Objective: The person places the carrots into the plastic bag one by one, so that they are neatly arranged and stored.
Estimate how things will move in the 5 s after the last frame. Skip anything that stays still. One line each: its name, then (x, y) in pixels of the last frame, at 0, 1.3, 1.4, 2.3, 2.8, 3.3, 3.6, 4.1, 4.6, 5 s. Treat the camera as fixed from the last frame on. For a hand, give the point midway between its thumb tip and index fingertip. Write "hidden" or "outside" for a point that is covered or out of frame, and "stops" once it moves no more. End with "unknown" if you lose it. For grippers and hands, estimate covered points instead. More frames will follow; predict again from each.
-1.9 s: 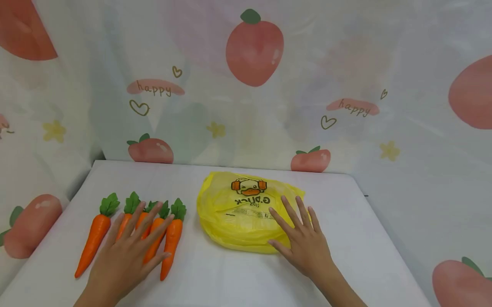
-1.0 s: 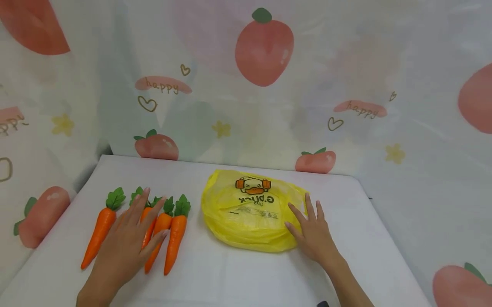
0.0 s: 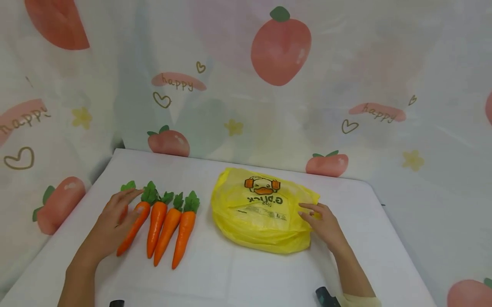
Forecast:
orange toy carrot: hidden (111, 223) (112, 222) (117, 215) (125, 207) (146, 204) (161, 206) (180, 199) (196, 193) (215, 194)
left hand: (154, 199) (130, 211) (131, 212) (136, 207) (144, 199) (162, 197) (177, 198) (195, 191) (209, 188) (227, 189)

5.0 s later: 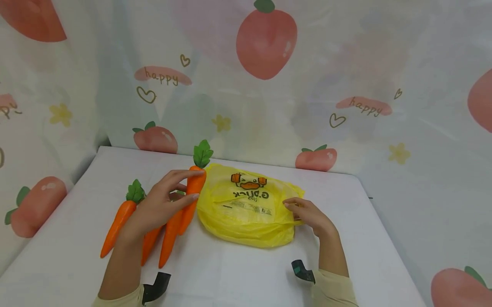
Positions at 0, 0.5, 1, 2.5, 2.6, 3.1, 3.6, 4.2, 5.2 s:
orange toy carrot: (193, 189) (212, 191) (233, 196) (258, 206) stops
yellow plastic bag: (247, 206) (247, 206) (245, 206) (238, 205) stops
left hand: (209, 185) (228, 188) (250, 192) (275, 199) (275, 198) (276, 194) (277, 194) (275, 196) (275, 200)
right hand: (293, 204) (293, 203) (291, 204) (288, 204) (288, 205) (287, 205) (285, 207) stops

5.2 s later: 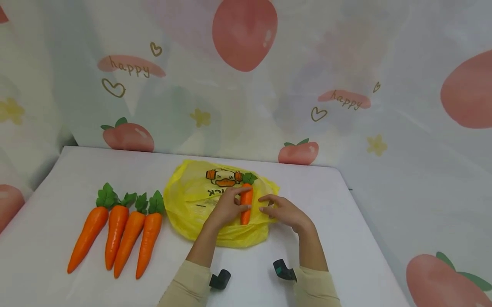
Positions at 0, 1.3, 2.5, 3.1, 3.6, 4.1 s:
left hand: (260, 197) (254, 197) (246, 197) (222, 202) (201, 210) (171, 213)

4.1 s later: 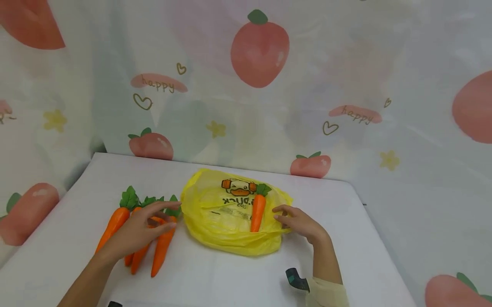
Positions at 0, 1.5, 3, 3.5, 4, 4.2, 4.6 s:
orange toy carrot: (115, 225) (115, 225) (112, 226) (113, 217) (119, 206) (125, 202) (138, 194)
left hand: (187, 214) (128, 208) (129, 223) (130, 214) (137, 204) (143, 200) (155, 192)

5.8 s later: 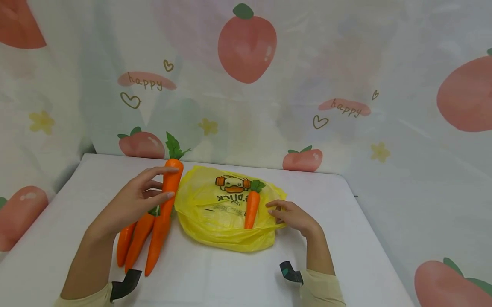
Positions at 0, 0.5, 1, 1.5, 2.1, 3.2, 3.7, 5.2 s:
orange toy carrot: (171, 182) (185, 180) (205, 183) (219, 184) (227, 190) (235, 205) (238, 202) (240, 205)
left hand: (185, 183) (201, 182) (218, 185) (233, 187) (242, 191) (251, 204) stops

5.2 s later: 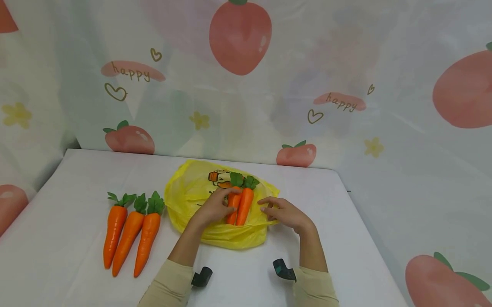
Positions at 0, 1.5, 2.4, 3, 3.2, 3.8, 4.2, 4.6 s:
left hand: (248, 201) (247, 200) (240, 198) (236, 195) (237, 194) (220, 196) (211, 203) (191, 211)

